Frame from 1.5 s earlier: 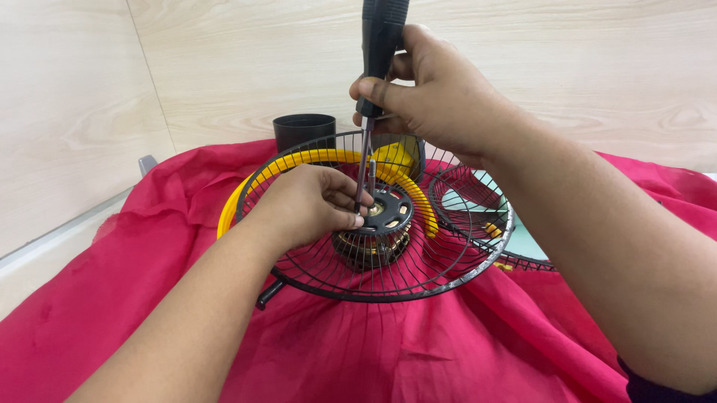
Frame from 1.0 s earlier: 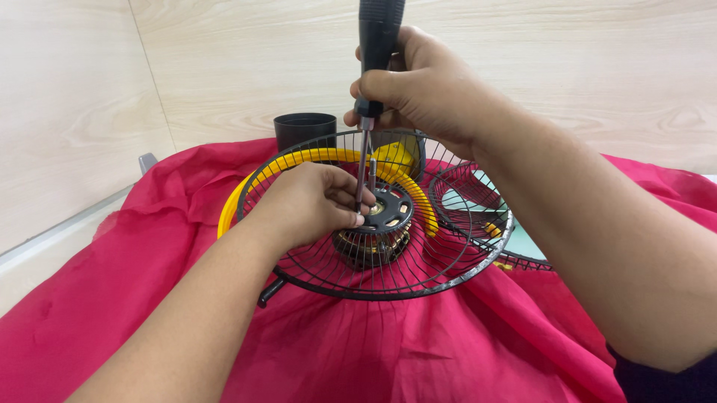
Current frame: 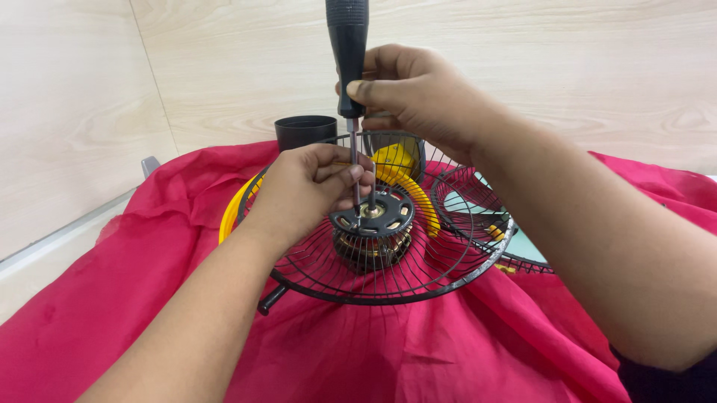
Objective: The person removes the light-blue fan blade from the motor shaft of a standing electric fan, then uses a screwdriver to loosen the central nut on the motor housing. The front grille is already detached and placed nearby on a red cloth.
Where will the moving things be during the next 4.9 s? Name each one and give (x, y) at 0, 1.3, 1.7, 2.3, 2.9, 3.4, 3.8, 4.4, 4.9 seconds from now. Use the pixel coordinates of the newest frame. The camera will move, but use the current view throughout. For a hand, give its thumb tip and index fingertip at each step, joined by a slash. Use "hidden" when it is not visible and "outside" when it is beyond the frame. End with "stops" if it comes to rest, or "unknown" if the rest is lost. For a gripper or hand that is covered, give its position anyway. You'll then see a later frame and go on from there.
black-handled screwdriver: (351, 95) (356, 98) (347, 98) (350, 94) (336, 100) (352, 99) (360, 96) stops
left hand: (357, 168)/(367, 165) (371, 174)/(354, 175) (359, 153)/(369, 145) (361, 152)/(369, 152) (362, 162)/(358, 161) (368, 153)/(376, 157) (361, 156)/(373, 156) (367, 165)/(361, 165) (373, 166)/(360, 165)
right hand: (352, 90)/(347, 73) (335, 105)/(348, 75) (350, 103)/(346, 57) (330, 109)/(345, 93) (331, 105)/(333, 81) (344, 105)/(356, 63) (360, 92)/(349, 67) (354, 103)/(361, 73) (339, 107)/(350, 90)

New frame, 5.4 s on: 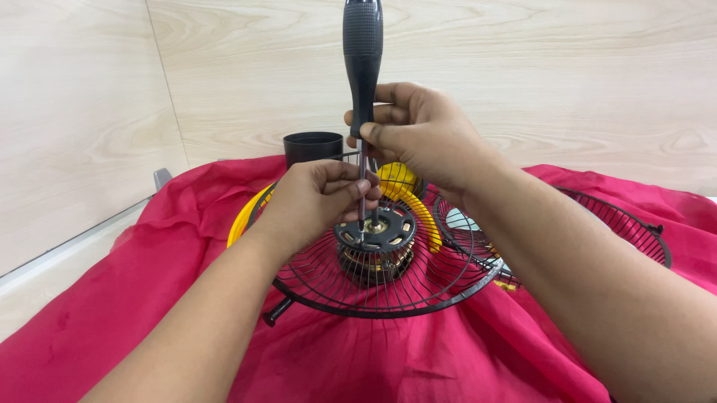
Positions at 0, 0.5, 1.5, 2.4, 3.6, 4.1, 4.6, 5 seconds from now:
black-handled screwdriver: (362, 119) (349, 120) (368, 119) (362, 121) (423, 142) (430, 131) stops
left hand: (364, 184)/(375, 181) (362, 185)/(363, 181) (377, 191)/(390, 183) (368, 205)/(375, 195) (353, 236)/(356, 235) (363, 234)/(358, 226) (350, 236)/(355, 232) (352, 239)/(353, 237)
right hand: (364, 126)/(362, 97) (350, 126)/(348, 110) (366, 124)/(370, 100) (352, 133)/(348, 127) (423, 137)/(417, 132) (424, 135)/(424, 120) (426, 139)/(426, 125) (426, 133)/(428, 119)

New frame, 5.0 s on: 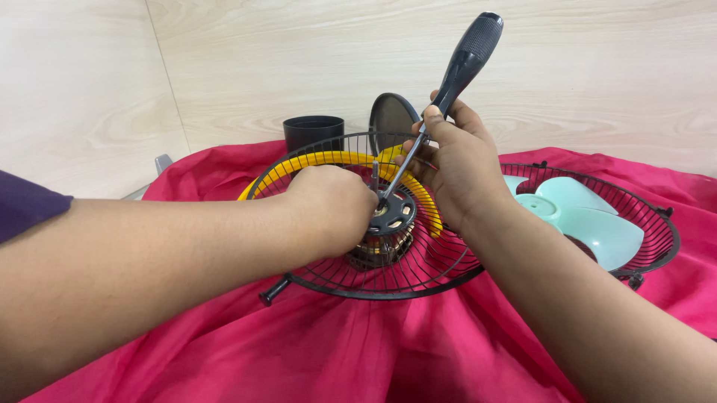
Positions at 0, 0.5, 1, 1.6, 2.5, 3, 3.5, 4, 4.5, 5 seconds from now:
black-handled screwdriver: (438, 109) (412, 104) (404, 91) (391, 90) (384, 94) (355, 92) (379, 92) (361, 92) (386, 94) (394, 97)
left hand: (355, 221)/(357, 219) (363, 224)/(363, 214) (363, 223)/(353, 209) (363, 222)/(355, 212) (370, 216)/(353, 207) (368, 227)/(357, 210) (367, 226)/(355, 208) (368, 224)/(356, 210) (370, 224)/(365, 215) (356, 215)/(373, 197)
right hand: (431, 110)/(433, 96) (410, 108)/(423, 79) (388, 79)/(403, 62) (373, 81)/(386, 49) (369, 80)/(382, 49) (347, 81)/(349, 59) (386, 67)/(364, 53) (368, 56)/(339, 63) (410, 57)/(370, 62) (430, 34)/(387, 69)

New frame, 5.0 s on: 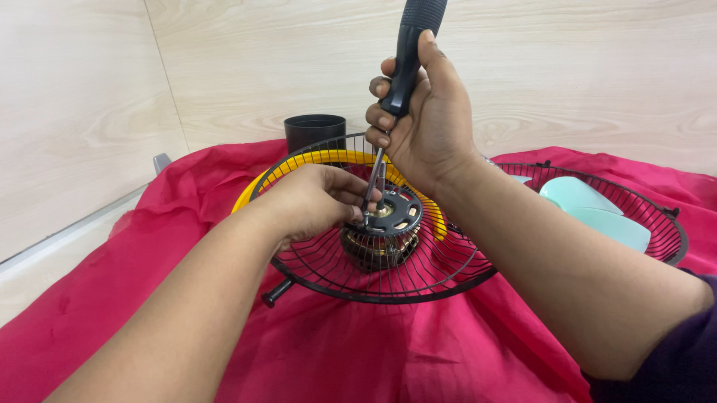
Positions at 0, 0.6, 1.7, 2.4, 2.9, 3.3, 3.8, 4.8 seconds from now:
black-handled screwdriver: (398, 96) (396, 93) (373, 94) (353, 93) (348, 95) (366, 91) (366, 92) (351, 89)
left hand: (357, 215)/(375, 197) (357, 216)/(376, 204) (367, 186)/(376, 202) (369, 210)/(375, 209) (376, 214)/(373, 212) (380, 222)/(368, 212) (385, 213)/(371, 202) (373, 184)/(368, 191)
right hand: (435, 33)/(391, 68) (435, 32)/(390, 69) outside/(341, 71) outside/(315, 63) (330, 78)/(340, 69) (368, 54)/(347, 63) (346, 89)/(349, 74) (333, 98)/(353, 75)

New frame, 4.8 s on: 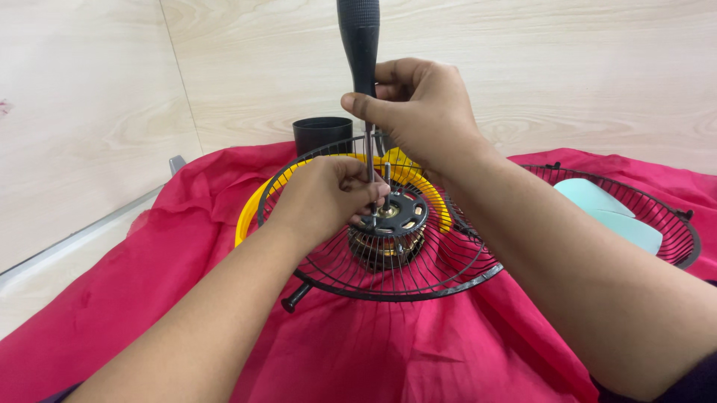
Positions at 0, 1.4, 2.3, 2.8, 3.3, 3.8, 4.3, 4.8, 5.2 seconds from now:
black-handled screwdriver: (365, 96) (379, 99) (354, 103) (390, 99) (376, 101) (387, 79) (442, 133) (461, 177) (462, 183)
left hand: (386, 189)/(381, 196) (388, 219)/(373, 211) (386, 230)/(378, 212) (372, 226)/(382, 207) (381, 227)/(379, 208) (383, 232)/(381, 214) (367, 219)/(381, 206) (388, 222)/(382, 211) (396, 226)/(369, 220)
right hand: (347, 105)/(367, 83) (363, 103)/(381, 85) (341, 110)/(352, 71) (372, 76)/(373, 68) (376, 81)/(377, 53) (394, 59)/(392, 43) (454, 110)/(445, 115) (461, 139)/(454, 153) (458, 148)/(454, 161)

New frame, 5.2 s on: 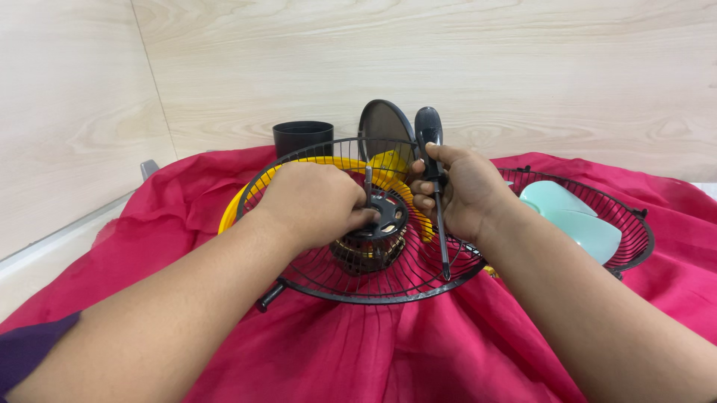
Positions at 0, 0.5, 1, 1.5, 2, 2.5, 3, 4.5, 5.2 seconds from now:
left hand: (371, 222)/(344, 217) (354, 217)/(357, 211) (363, 218)/(344, 215) (351, 213)/(358, 208) (368, 212)/(341, 212) (360, 214)/(351, 209) (351, 217)/(364, 206) (352, 218)/(359, 201) (356, 220)/(362, 208)
right hand: (431, 145)/(427, 158) (437, 152)/(430, 169) (437, 155)/(429, 174) stops

